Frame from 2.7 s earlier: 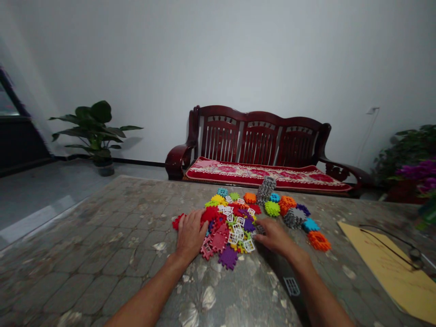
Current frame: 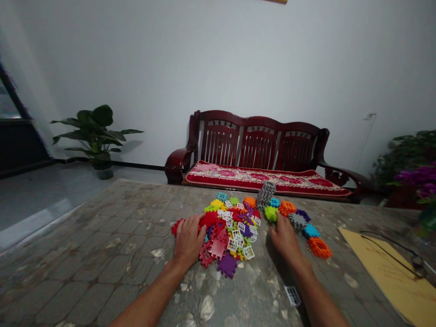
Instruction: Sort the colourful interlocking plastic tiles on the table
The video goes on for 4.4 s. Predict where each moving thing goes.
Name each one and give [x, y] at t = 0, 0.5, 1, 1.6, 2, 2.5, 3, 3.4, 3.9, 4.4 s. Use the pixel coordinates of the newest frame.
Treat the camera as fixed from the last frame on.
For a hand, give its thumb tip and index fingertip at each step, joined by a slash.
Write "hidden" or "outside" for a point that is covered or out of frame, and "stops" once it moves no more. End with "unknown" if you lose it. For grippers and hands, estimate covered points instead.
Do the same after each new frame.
right hand: [275, 228]/[274, 212] [274, 229]/[276, 214] [265, 227]/[263, 215] [253, 233]/[247, 224] [261, 231]/[256, 221] [270, 231]/[269, 221] [268, 232]/[265, 223] [267, 233]/[262, 225] stops

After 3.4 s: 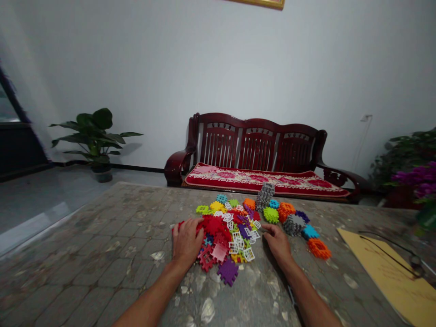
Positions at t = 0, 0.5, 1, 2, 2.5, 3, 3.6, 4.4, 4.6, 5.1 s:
right hand: [267, 234]/[262, 227] [266, 234]/[260, 227] [265, 234]/[260, 227] [266, 233]/[262, 225] [265, 234]/[260, 227] [273, 231]/[272, 220] [273, 229]/[276, 213] stops

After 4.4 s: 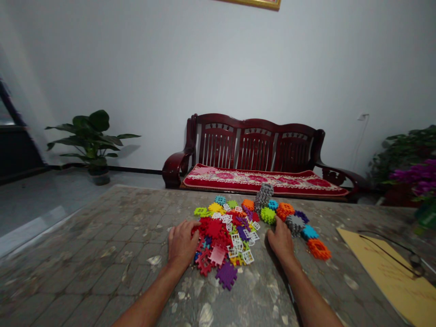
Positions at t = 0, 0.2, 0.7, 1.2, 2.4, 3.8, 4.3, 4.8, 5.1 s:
stack of lime green tiles: [268, 215] [268, 215] [268, 216] [268, 215] [265, 219] hidden hidden [261, 223] [250, 213]

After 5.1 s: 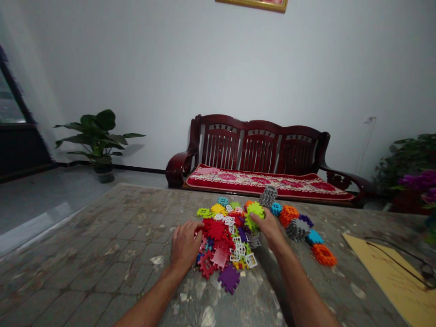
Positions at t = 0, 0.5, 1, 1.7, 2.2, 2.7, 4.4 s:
stack of lime green tiles: [254, 215] [235, 224] [231, 216] [238, 217] [245, 219] [239, 224] hidden
left hand: [199, 232]/[204, 228] [211, 236]/[214, 221] [217, 246]/[221, 227] [216, 244]/[219, 225] [210, 238]/[213, 222] [217, 246]/[220, 226] [215, 247]/[216, 229]
right hand: [250, 214]/[254, 210] [238, 228]/[236, 213] [239, 216]/[238, 211] [244, 216]/[241, 209] [249, 224]/[245, 209] [236, 230]/[231, 216] unknown

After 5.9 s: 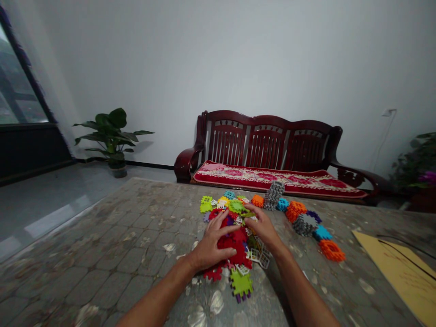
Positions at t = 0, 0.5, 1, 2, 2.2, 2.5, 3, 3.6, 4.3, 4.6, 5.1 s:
stack of grey tiles: [305, 225] [305, 225] [305, 225] [305, 225] [305, 225] [305, 225] [305, 225] [304, 221] [298, 221] [295, 221] [258, 214]
pile of mixed colourful tiles: [234, 240] [232, 231] [230, 227] [229, 229] stops
left hand: [236, 253]/[238, 226] [245, 315]/[258, 261] [230, 249]/[243, 245] [225, 277]/[228, 222] [222, 281]/[229, 226] [220, 240]/[221, 216] [208, 218]/[208, 212] [203, 215]/[205, 211] [205, 219]/[207, 214] stops
right hand: [246, 219]/[244, 207] [253, 220]/[252, 214] [255, 220]/[251, 216] [257, 218]/[254, 213] [257, 219]/[254, 214] [261, 215]/[257, 209] [267, 214]/[267, 207] [297, 222]/[319, 215] [294, 223]/[309, 213] [290, 224]/[303, 213] [262, 224]/[260, 198]

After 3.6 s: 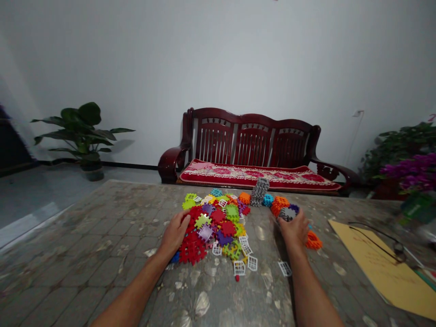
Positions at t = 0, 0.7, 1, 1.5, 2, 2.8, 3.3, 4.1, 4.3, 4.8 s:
stack of grey tiles: [287, 215] [282, 215] [279, 215] [244, 211] [222, 218] [230, 210] hidden hidden hidden hidden
left hand: [188, 216]/[191, 212] [191, 220]/[193, 215] [191, 220]/[193, 215] [190, 222]/[193, 215] [200, 223]/[202, 210] [188, 218]/[196, 207] [184, 221]/[186, 205] [185, 212]/[182, 202] [186, 214]/[185, 205] [187, 217]/[187, 208]
right hand: [281, 216]/[300, 209] [278, 218]/[292, 207] [274, 219]/[286, 208] [248, 221]/[246, 195] [234, 214]/[237, 199] [235, 214]/[232, 200] [233, 213]/[231, 204] [254, 218]/[251, 208] [251, 215]/[246, 206] [283, 217]/[291, 205]

